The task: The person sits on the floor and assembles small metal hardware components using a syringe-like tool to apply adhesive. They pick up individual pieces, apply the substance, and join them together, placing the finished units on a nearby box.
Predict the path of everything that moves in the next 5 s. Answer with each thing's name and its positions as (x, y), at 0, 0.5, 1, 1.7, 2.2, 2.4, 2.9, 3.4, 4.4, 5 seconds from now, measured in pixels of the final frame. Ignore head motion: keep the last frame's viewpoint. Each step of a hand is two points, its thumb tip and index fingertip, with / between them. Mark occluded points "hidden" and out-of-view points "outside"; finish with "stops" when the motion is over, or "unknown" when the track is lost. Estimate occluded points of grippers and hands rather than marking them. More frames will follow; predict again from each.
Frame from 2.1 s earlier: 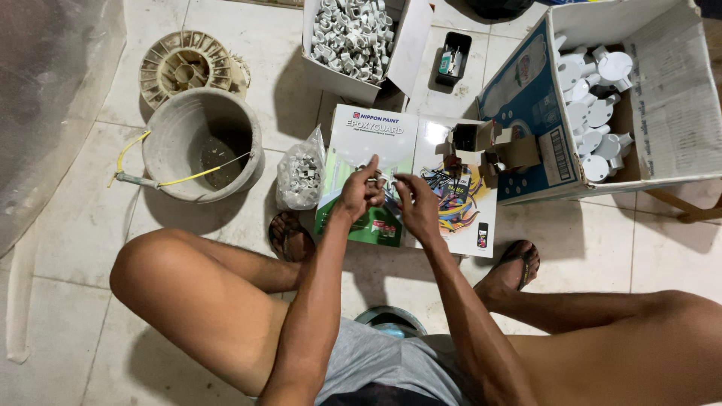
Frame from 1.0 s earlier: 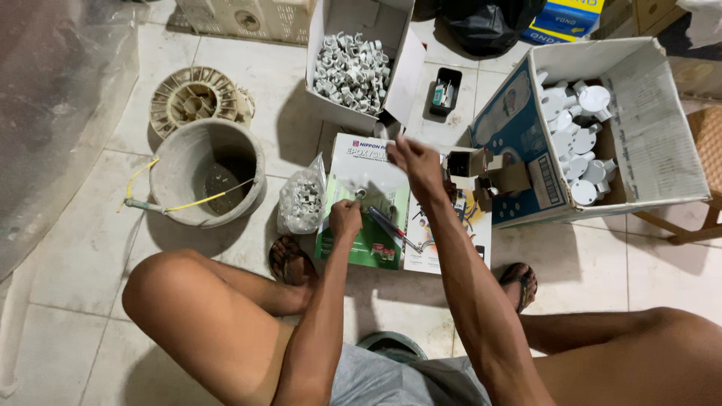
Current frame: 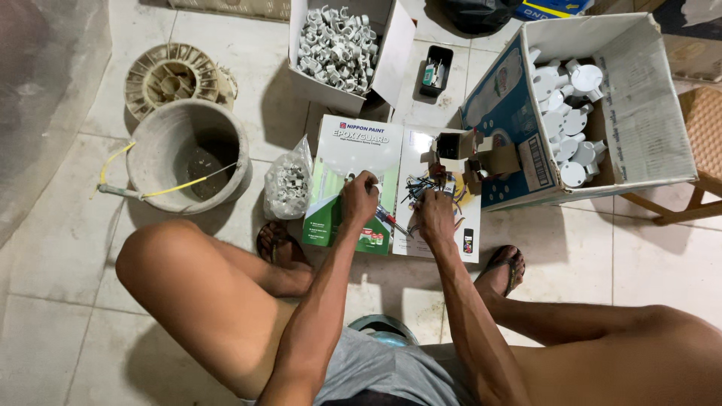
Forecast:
screwdriver with clear blue and red handle: (389, 220) (389, 220) (389, 220) (389, 220) (389, 220) (389, 220) (380, 214) (378, 182) (380, 181) (387, 178)
left hand: (375, 189)/(377, 184) (383, 189)/(385, 168) (386, 190)/(389, 172) (381, 190)/(384, 177) (387, 193)/(386, 187) (382, 197)/(383, 192) (372, 190)/(370, 187) (367, 192)/(369, 191) (371, 192)/(369, 193) (366, 196)/(367, 199)
right hand: (420, 205)/(424, 203) (399, 175)/(400, 169) (395, 181)/(393, 178) (395, 182)/(394, 180) (391, 185)/(394, 183) (387, 190)/(389, 186) (389, 220)/(390, 214) (391, 200)/(389, 192) (390, 200)/(385, 189) (390, 197)/(391, 186)

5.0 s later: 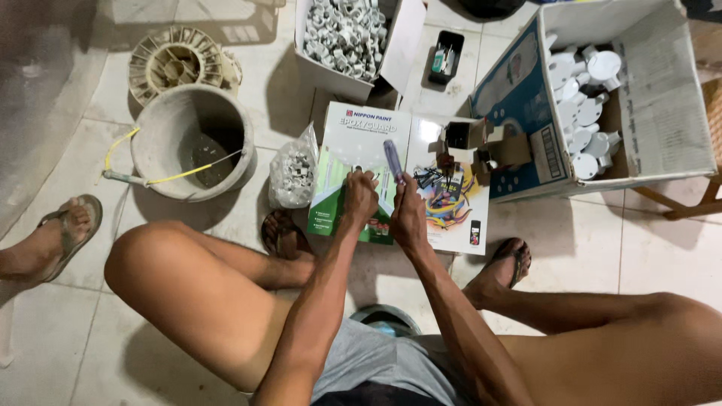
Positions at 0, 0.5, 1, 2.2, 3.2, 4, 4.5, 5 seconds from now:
screwdriver with clear blue and red handle: (396, 169) (389, 179) (394, 169) (396, 188) (391, 194) stops
white plastic cable clip: (375, 177) (373, 175) (373, 176) (386, 178) (399, 177) (387, 169) (405, 134) hidden
left hand: (372, 187)/(372, 189) (373, 185)/(372, 183) (373, 183)/(370, 186) (387, 164)/(393, 174) (399, 164)/(398, 171) (359, 173)/(353, 160) (367, 179)/(363, 169) (357, 177)/(364, 169)
right hand: (396, 188)/(398, 177) (395, 194)/(391, 194) (395, 186)/(394, 182) (404, 193)/(410, 198) (399, 176)/(401, 168) (382, 172)/(387, 168) (404, 131)/(404, 126) (449, 205)/(457, 199)

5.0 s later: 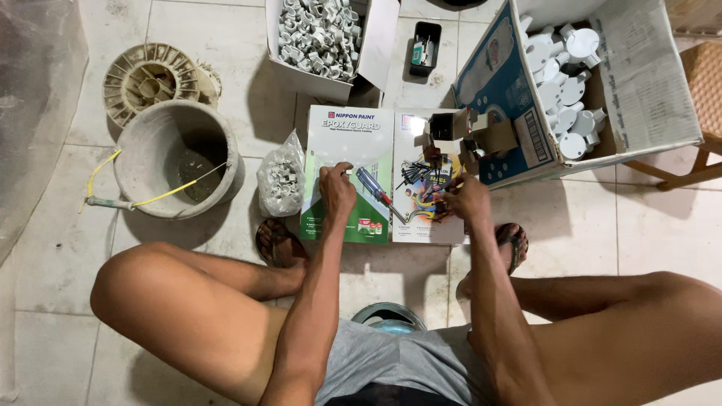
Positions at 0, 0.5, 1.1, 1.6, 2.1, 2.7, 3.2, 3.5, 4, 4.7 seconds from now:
screwdriver with clear blue and red handle: (379, 194) (379, 194) (379, 194) (371, 187) (378, 205) (378, 205) (378, 205) (381, 207) (379, 175) (373, 191)
white plastic cable clip: (347, 171) (353, 177) (348, 174) (343, 173) (369, 181) (370, 183) (366, 178) (364, 174) (361, 176) (359, 179)
left hand: (345, 180)/(351, 170) (357, 185)/(357, 179) (353, 183)/(350, 173) (344, 180)/(346, 174) (372, 188)/(372, 178) (372, 187)/(372, 179) (370, 183)/(373, 179) (365, 180)/(369, 176) stops
right hand: (440, 198)/(448, 191) (416, 193)/(421, 181) (420, 193)/(424, 186) (373, 200)/(369, 197) (381, 187)/(378, 181) (379, 180)/(376, 176) (391, 194)/(388, 185) (393, 214)/(393, 205) (387, 189)/(388, 180) (386, 193)/(383, 194)

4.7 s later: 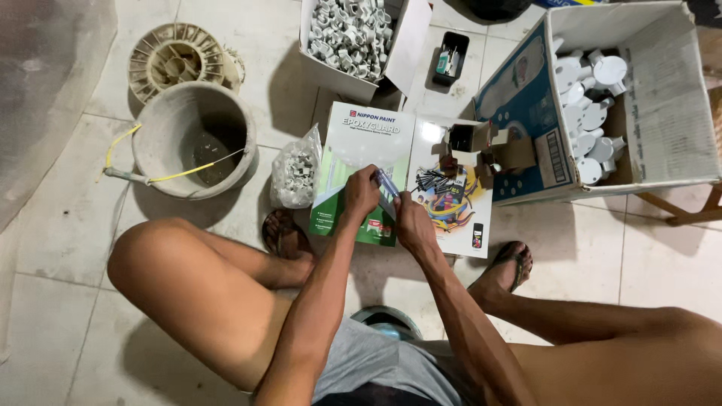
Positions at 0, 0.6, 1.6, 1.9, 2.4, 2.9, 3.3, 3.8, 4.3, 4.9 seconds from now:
screwdriver with clear blue and red handle: (391, 191) (397, 180) (405, 183) (400, 188) (404, 196) stops
white plastic cable clip: (376, 177) (377, 175) (377, 166) (382, 167) (396, 182) (398, 183) (379, 128) hidden hidden hidden
left hand: (379, 177)/(383, 178) (379, 177)/(384, 177) (380, 161)/(381, 162) (376, 155)/(384, 161) (391, 167)/(397, 173) (373, 174)/(376, 179) (371, 181)/(370, 185) (337, 142)/(344, 154) (307, 176)/(307, 162) (309, 189)/(310, 176)
right hand: (403, 194)/(400, 194) (403, 194)/(402, 194) (410, 194)/(413, 197) (406, 190)/(409, 189) (395, 181)/(398, 178) (398, 185)/(398, 182) (375, 127)/(378, 127) (395, 147)/(398, 143) (414, 167)/(411, 161) (419, 174)/(415, 169)

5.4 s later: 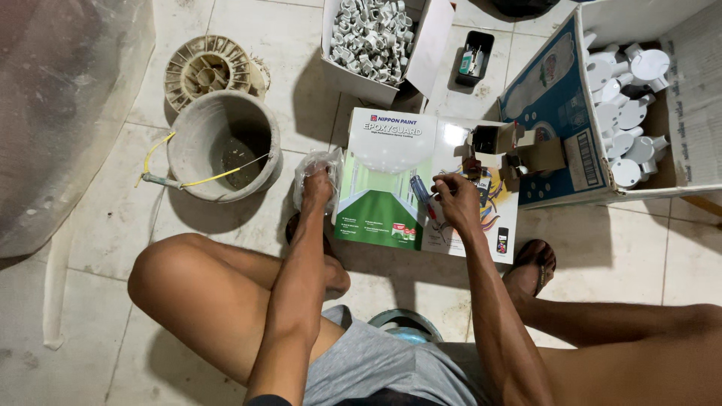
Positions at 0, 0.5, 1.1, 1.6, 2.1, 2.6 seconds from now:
handful of white cable clips: hidden (320, 169) (317, 176) (367, 171) (381, 172) (371, 178)
left hand: (331, 181)/(332, 177) (321, 172)/(329, 172) (323, 179)/(317, 177) (372, 174)/(369, 169) (390, 172)/(383, 172) (422, 190)/(417, 182)
right hand: (438, 183)/(434, 178) (428, 181)/(424, 176) (422, 182)/(419, 177) (434, 182)/(433, 177) (455, 187)/(454, 182) (450, 194)/(455, 189)

